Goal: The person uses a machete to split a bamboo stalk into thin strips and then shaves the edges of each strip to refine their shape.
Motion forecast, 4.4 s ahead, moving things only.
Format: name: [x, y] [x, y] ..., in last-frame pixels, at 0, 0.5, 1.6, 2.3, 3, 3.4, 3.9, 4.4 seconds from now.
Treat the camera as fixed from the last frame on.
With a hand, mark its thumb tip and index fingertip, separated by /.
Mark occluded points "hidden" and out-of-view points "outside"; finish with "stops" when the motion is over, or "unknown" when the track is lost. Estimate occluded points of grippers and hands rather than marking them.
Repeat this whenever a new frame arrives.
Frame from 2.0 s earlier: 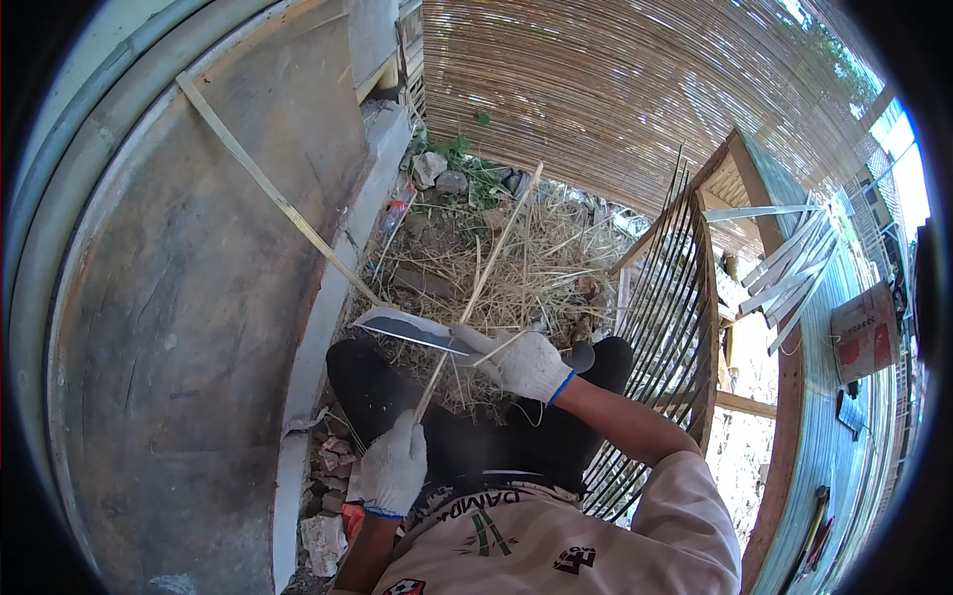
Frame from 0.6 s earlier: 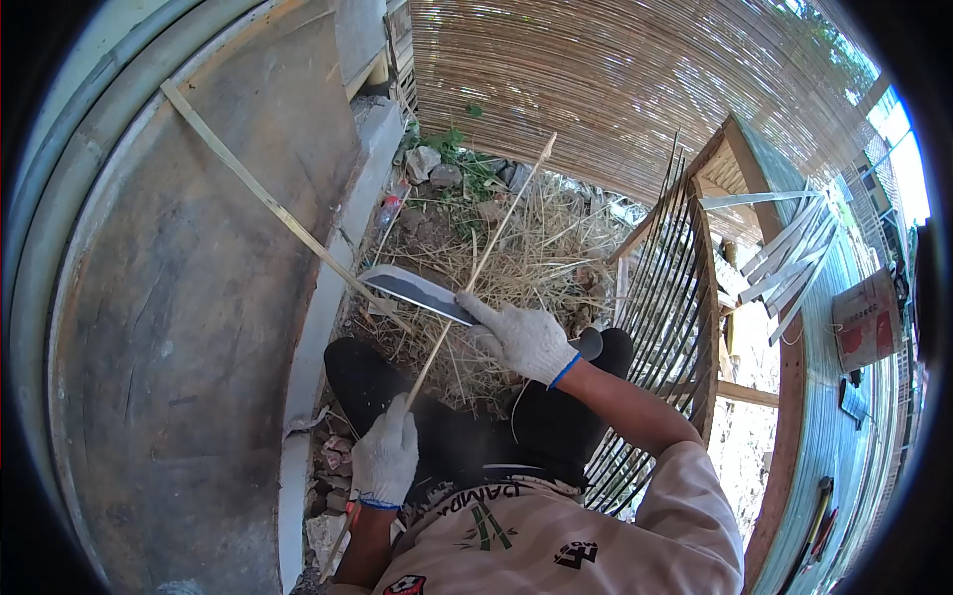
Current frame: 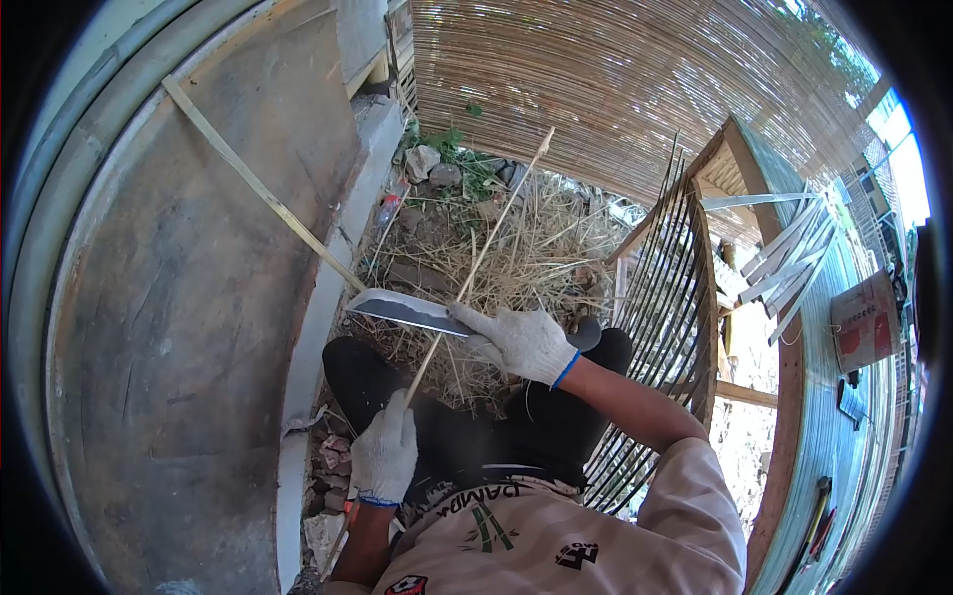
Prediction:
machete: [450, 321] [538, 225] [538, 233] [454, 325] [541, 212] [471, 311] [451, 323] [535, 222]
thin bamboo strip: [435, 344] [432, 386] [433, 374] [441, 349] [437, 393] [440, 368] [431, 361] [435, 399]
left hand: [407, 415]/[400, 394] [389, 464]/[383, 444] [392, 454]/[385, 432] [414, 422]/[411, 409] [390, 478]/[390, 466] [410, 446]/[418, 441] [403, 439]/[415, 438] [385, 487]/[397, 485]
right hand: [472, 341]/[461, 302] [549, 245]/[546, 209] [543, 253]/[543, 218] [472, 355]/[460, 311] [550, 229]/[549, 197] [489, 331]/[484, 290] [471, 351]/[458, 311] [534, 251]/[535, 220]

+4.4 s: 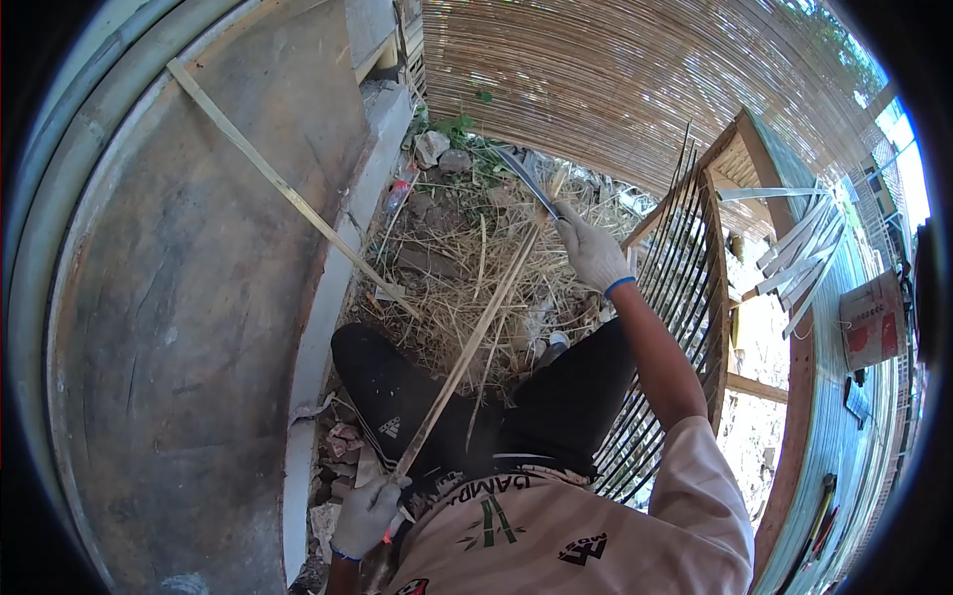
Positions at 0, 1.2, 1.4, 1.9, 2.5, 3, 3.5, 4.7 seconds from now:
machete: [551, 208] [550, 234] [560, 221] [461, 357] [473, 314] [558, 224] [480, 316] [565, 247]
thin bamboo strip: [448, 387] [460, 382] [460, 388] [459, 360] [449, 363] [464, 384] [455, 349] [449, 397]
left hand: [396, 477]/[408, 475] [402, 476]/[411, 471] [398, 485]/[404, 476] [427, 434]/[432, 409] [419, 444]/[425, 419] [403, 488]/[412, 466] [415, 448]/[411, 425] [398, 491]/[396, 468]
right hand: [551, 237]/[551, 206] [560, 252]/[559, 222] [574, 240]/[574, 212] [485, 371]/[474, 332] [493, 336]/[483, 296] [565, 248]/[562, 216] [503, 337]/[494, 295] [551, 253]/[564, 223]

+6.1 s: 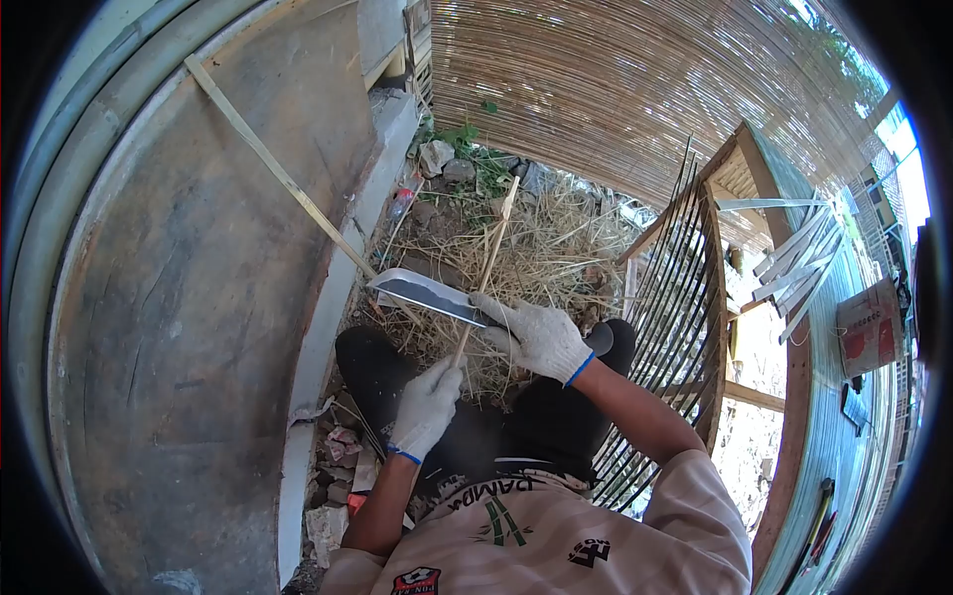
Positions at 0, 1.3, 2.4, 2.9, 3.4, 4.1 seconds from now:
machete: [471, 309] [495, 282] [468, 339] [492, 302] [518, 340] [508, 358]
thin bamboo strip: [454, 364] [438, 397] [429, 394] [419, 406] [349, 411] [354, 343]
left hand: [457, 372]/[465, 361] [437, 408]/[437, 399] [432, 404]/[421, 395] [420, 415]/[412, 404] [403, 353]/[394, 362] [416, 297]/[413, 301]
right hand: [490, 332]/[481, 292] [508, 304]/[502, 270] [490, 358]/[479, 327] [504, 321]/[499, 296] [520, 361]/[504, 347] [509, 390]/[504, 386]

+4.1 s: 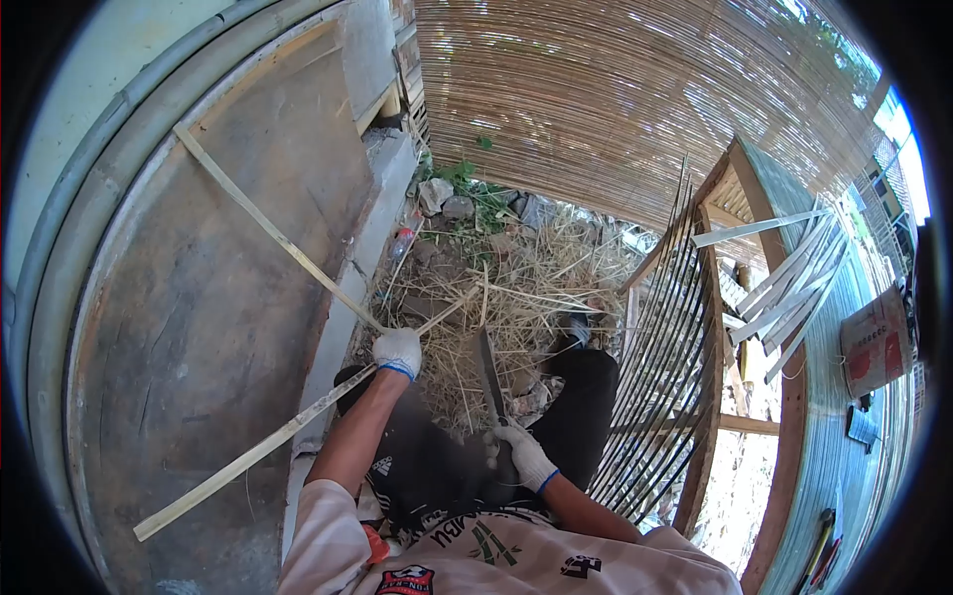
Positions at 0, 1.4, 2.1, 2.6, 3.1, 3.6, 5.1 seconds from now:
machete: [496, 399] [470, 333] [473, 331] [479, 334] [473, 326] [474, 329] [470, 338]
thin bamboo strip: [350, 384] [354, 256] [385, 229] [376, 247] [378, 236] [385, 235] [385, 227]
left hand: [408, 340]/[406, 343] [439, 279]/[435, 282] [436, 222]/[424, 214] [409, 225]/[414, 246] [403, 219]/[411, 241] [412, 217]/[416, 237] [400, 211]/[407, 240]
right hand: [496, 430]/[492, 426] [476, 344]/[481, 342] [477, 343]/[486, 341] [476, 346]/[487, 348] [472, 345]/[476, 352] stops

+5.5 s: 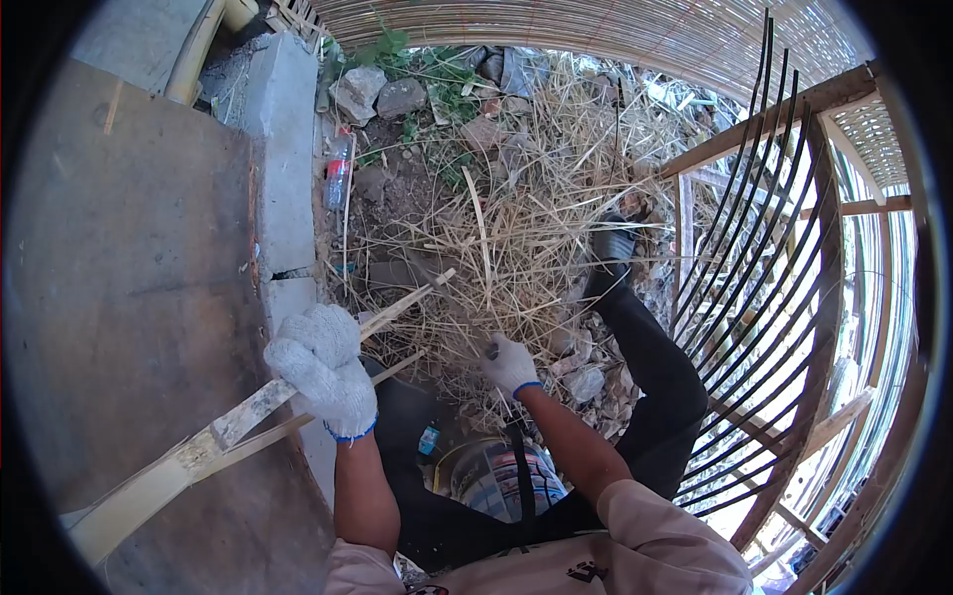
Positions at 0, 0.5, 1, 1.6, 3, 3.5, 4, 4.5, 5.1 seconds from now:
machete: [474, 333] [463, 335] [460, 338] [492, 327] [490, 321] [493, 332] [499, 331] [492, 332] [499, 338]
thin bamboo strip: [261, 405] [263, 412] [278, 425] [233, 386] [261, 382] [268, 380] [263, 376] [263, 378] [270, 380]
left hand: [271, 349]/[320, 365] [279, 349]/[327, 369] [301, 352]/[346, 362] [245, 373]/[293, 343] [228, 416]/[312, 370] [228, 416]/[313, 372] [224, 415]/[305, 372] [222, 416]/[304, 370] [220, 407]/[309, 382]
right hand: [479, 352]/[487, 348] [482, 358]/[489, 351] [473, 359]/[482, 357] [500, 358]/[511, 359] [497, 346]/[504, 346] [502, 358]/[507, 354] [508, 360]/[516, 357] [505, 357]/[512, 352] [513, 361]/[519, 357]

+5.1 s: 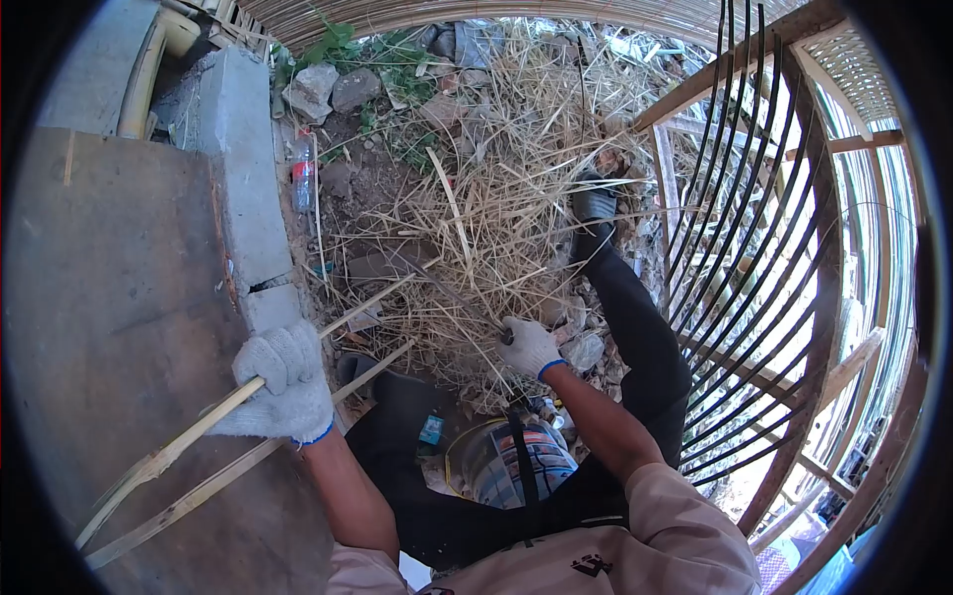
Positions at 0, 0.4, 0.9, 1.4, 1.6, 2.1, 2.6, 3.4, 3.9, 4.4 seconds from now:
machete: [485, 317] [491, 315] [476, 322] [483, 316] [496, 308] [446, 323] [476, 317] [467, 329] [486, 322] [454, 315]
thin bamboo strip: [238, 396] [236, 394] [229, 382] [224, 382] [224, 381] [211, 361] [209, 372] [216, 365] [210, 368] [207, 364]
left hand: [195, 429]/[277, 392] [194, 433]/[272, 389] [194, 430]/[252, 375] [192, 425]/[254, 375] [197, 418]/[252, 368] [189, 389]/[248, 349] [206, 391]/[264, 350] [205, 396]/[263, 352] [199, 386]/[254, 345] [194, 352]/[228, 324]
right hand: [502, 339]/[509, 333] [506, 338]/[514, 331] [489, 345]/[497, 338] [499, 339]/[505, 332] [506, 332]/[514, 325] [463, 353]/[478, 345] [486, 343]/[495, 339] [488, 359]/[496, 353] [496, 349]/[505, 344] [469, 344]/[479, 340]

